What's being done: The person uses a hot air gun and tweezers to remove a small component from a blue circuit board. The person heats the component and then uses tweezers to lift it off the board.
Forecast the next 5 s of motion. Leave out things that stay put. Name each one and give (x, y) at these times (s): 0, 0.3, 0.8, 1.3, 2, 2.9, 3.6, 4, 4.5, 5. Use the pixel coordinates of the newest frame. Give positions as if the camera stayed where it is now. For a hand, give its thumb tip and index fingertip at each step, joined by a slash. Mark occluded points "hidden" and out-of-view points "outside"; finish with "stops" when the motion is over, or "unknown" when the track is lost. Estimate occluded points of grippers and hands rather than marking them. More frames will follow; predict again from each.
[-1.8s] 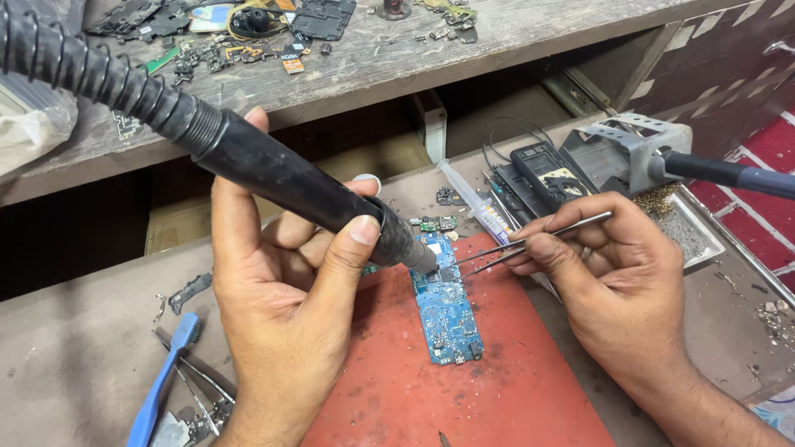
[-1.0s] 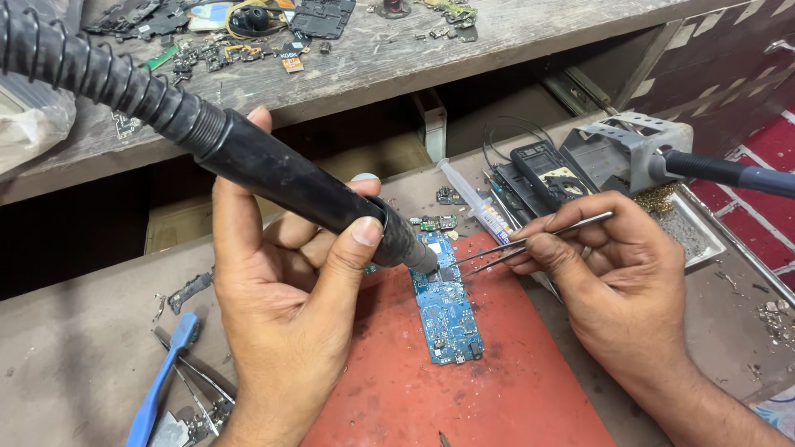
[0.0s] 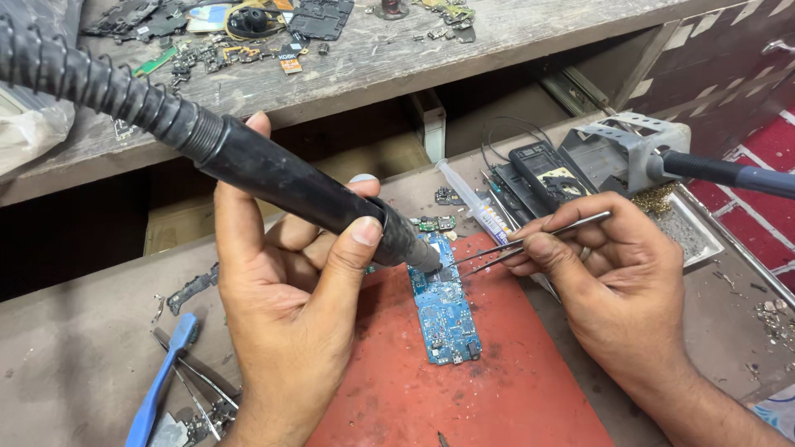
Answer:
black hot air gun: (304, 192) (306, 192) (299, 189) (308, 194) (320, 199) (318, 197) (313, 195) (309, 192) (319, 197) (321, 196)
left hand: (367, 225)/(253, 129) (370, 225)/(249, 123) (365, 226)/(244, 125) (369, 227)/(255, 129) (376, 237)/(268, 137) (376, 231)/(271, 131) (373, 230)/(263, 124) (369, 230)/(259, 127) (378, 233)/(265, 120) (378, 234)/(267, 123)

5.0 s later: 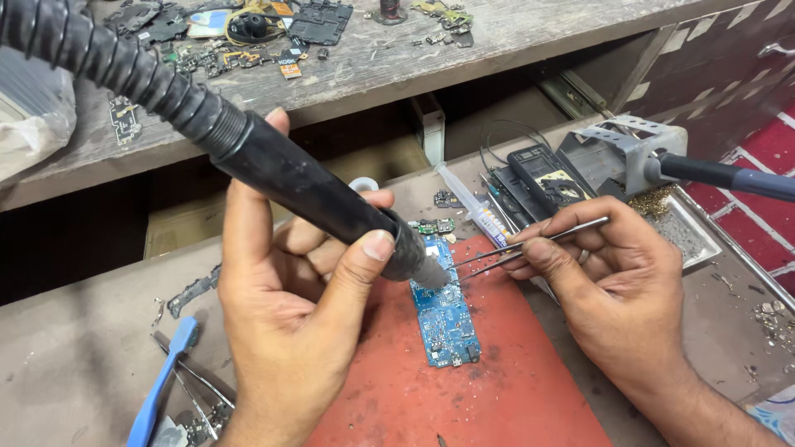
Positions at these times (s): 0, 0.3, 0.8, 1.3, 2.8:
black hot air gun: (318, 199) (311, 193) (313, 194) (308, 197) (299, 191)
left hand: (376, 237)/(264, 125) (369, 235)/(255, 125) (372, 239)/(262, 133) (370, 235)/(258, 128) (370, 229)/(247, 122)

